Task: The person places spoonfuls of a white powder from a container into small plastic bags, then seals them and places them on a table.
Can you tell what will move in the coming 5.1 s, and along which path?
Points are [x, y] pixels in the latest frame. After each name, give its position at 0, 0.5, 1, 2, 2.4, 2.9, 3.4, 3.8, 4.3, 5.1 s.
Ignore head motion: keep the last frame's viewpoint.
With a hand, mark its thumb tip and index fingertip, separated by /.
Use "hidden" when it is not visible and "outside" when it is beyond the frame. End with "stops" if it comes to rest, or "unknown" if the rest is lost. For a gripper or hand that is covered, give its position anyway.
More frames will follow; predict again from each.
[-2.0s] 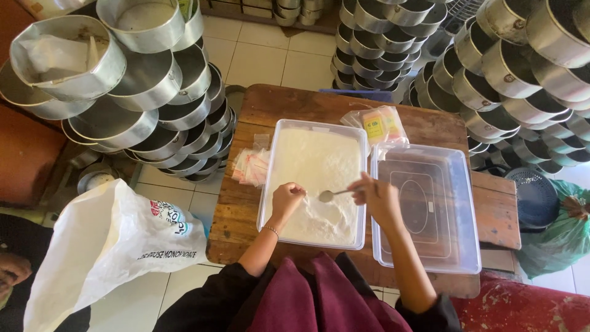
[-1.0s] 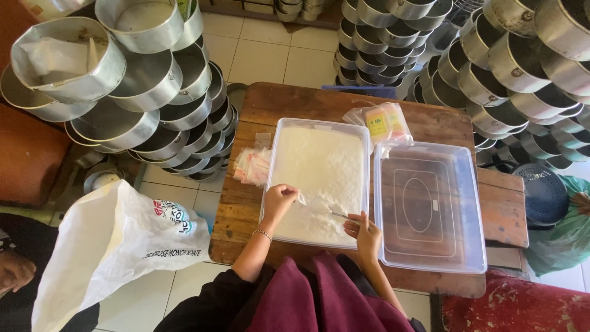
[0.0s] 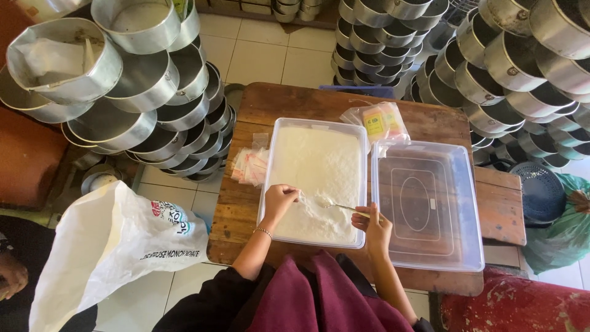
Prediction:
metal spoon: [348, 208] [339, 202] [334, 196] [319, 200] [351, 217] [338, 224] stops
small clear plastic bag: [301, 198] [304, 196] [308, 198] [308, 199] [307, 193] [307, 192] [318, 197] stops
left hand: [299, 195]/[300, 192] [304, 196]/[306, 195] [308, 196]/[306, 196] [311, 195]/[311, 193] [305, 189]/[304, 187] [305, 186]/[304, 186] [311, 187]/[312, 187] [317, 194]/[317, 190] stops
right hand: [379, 204]/[359, 209] [366, 186]/[350, 196] [340, 176]/[335, 189] [321, 183]/[323, 191] [365, 218]/[357, 213] [366, 230]/[371, 231] [324, 195]/[325, 193] [326, 192]/[328, 190] [319, 193]/[324, 194] [319, 192]/[323, 191]

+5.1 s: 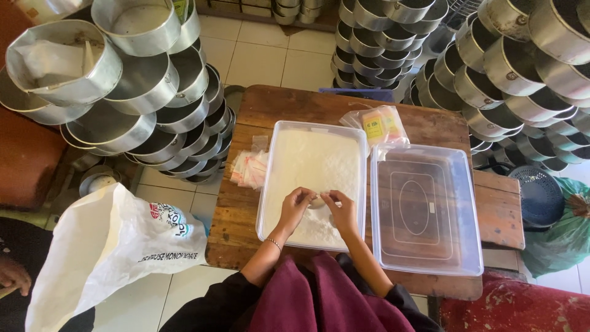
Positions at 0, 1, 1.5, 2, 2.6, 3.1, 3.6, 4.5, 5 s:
small clear plastic bag: [317, 201] [320, 205] [342, 197] [379, 177] [376, 165] [377, 160] [382, 157] stops
left hand: [315, 196]/[316, 195] [321, 201]/[322, 199] [343, 194]/[342, 190] [380, 174]/[382, 172] [377, 156]/[377, 157] [381, 158]/[386, 150] [345, 161]/[347, 152] [242, 182]/[240, 177] [242, 183]/[242, 174]
right hand: [321, 195]/[325, 194] [324, 199]/[325, 198] [347, 198]/[349, 195] [392, 177]/[393, 176] [385, 162]/[385, 163] [380, 156]/[390, 154] [387, 148]/[392, 147] [252, 174]/[254, 169] [247, 169]/[251, 169]

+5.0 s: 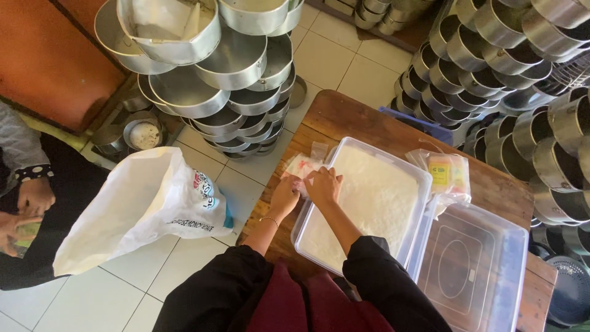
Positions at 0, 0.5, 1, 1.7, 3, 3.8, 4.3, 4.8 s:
metal spoon: [394, 280] [394, 280] [394, 280] [394, 280] [397, 276] [408, 259] [403, 254] [400, 252]
small clear plastic bag: hidden [304, 185] [332, 198] [370, 232] [358, 221] stops
left hand: [297, 191]/[299, 181] [305, 183]/[300, 179] [331, 199]/[333, 193] [369, 238]/[365, 236] [359, 227]/[357, 227] [358, 221]/[355, 220] [357, 219]/[356, 219] [358, 217]/[357, 215]
right hand: [307, 179]/[310, 180] [305, 188]/[312, 190] [328, 205]/[333, 205] [372, 240]/[374, 245] [402, 286]/[406, 286] [425, 265]/[410, 261] [432, 265]/[414, 258] [434, 263]/[415, 258]

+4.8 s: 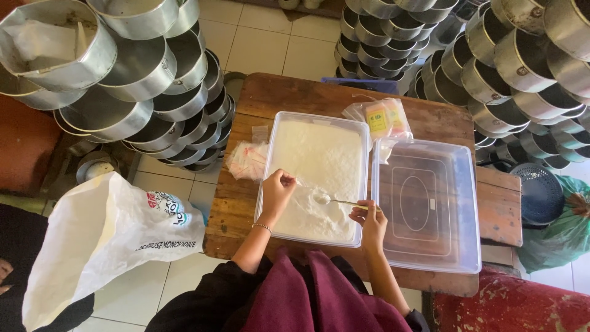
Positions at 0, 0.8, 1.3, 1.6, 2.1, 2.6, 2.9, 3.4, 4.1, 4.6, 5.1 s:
metal spoon: [346, 202] [349, 199] [347, 183] [345, 179] [332, 178] [318, 178] [313, 179] [355, 186] [340, 210] [344, 204] [350, 198]
small clear plastic bag: [295, 181] [299, 180] [307, 181] [310, 182] [317, 185] [317, 184] [314, 185] [300, 179] stops
left hand: [295, 181]/[293, 180] [300, 182]/[297, 180] [308, 179]/[306, 180] [308, 180]/[307, 180] [313, 180]/[314, 181] [321, 184]/[320, 183] [319, 186]/[317, 183] [301, 178]/[298, 176] stops
right hand: [376, 202]/[360, 203] [380, 200]/[364, 201] [378, 176]/[362, 182] [372, 169]/[356, 177] [341, 160]/[338, 176] [316, 163]/[322, 168] [315, 168]/[319, 174] [377, 182]/[366, 187] [360, 208]/[347, 210] [374, 204]/[362, 206] [383, 198]/[369, 201]

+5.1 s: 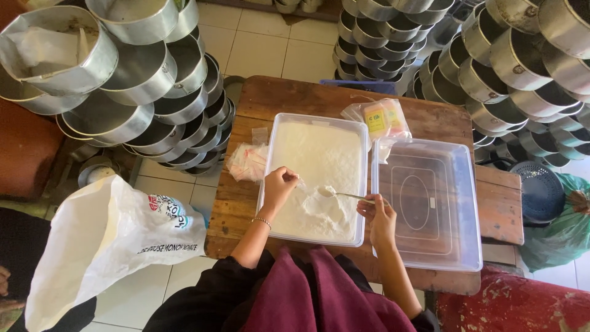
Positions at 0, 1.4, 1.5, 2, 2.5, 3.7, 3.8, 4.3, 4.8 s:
metal spoon: [349, 196] [326, 178] [325, 178] [321, 186] [340, 170] hidden hidden [346, 228] [346, 228]
small clear plastic bag: [300, 183] [314, 188] [316, 188] [316, 189] [307, 184] [316, 188] [315, 189] [315, 189] [320, 185]
left hand: [298, 180]/[296, 179] [314, 183]/[312, 182] [315, 184]/[316, 182] [318, 186]/[319, 183] [306, 179]/[305, 178] [314, 184]/[313, 182] [313, 184]/[313, 182] [311, 187]/[314, 184] [321, 193]/[321, 185]
right hand: [381, 196]/[368, 198] [333, 160]/[332, 171] [323, 157]/[329, 168] [312, 161]/[321, 172] [349, 160]/[349, 166] [324, 201]/[328, 189] [322, 194]/[324, 189] [326, 188]/[325, 185] [331, 182]/[332, 179]

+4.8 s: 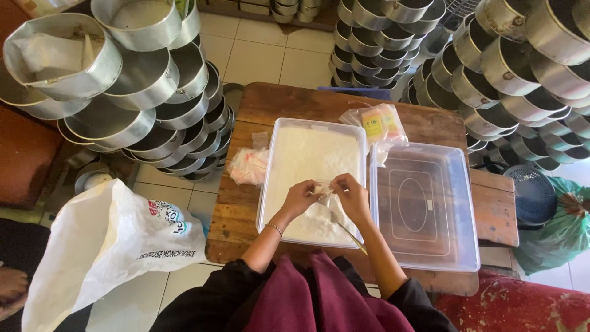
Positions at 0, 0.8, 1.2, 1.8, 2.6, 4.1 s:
small clear plastic bag: [323, 189] [320, 190] [321, 188] [321, 187] [368, 175] [383, 169]
left hand: [323, 197]/[323, 188] [317, 183]/[319, 182] [319, 182]/[319, 181] [320, 183]/[322, 181] [366, 169]/[366, 166] [349, 150]/[349, 147]
right hand: [333, 186]/[334, 183] [326, 187]/[329, 184] [326, 184]/[329, 182] [327, 183]/[328, 183] [380, 173]/[382, 172] [393, 148]/[403, 144]

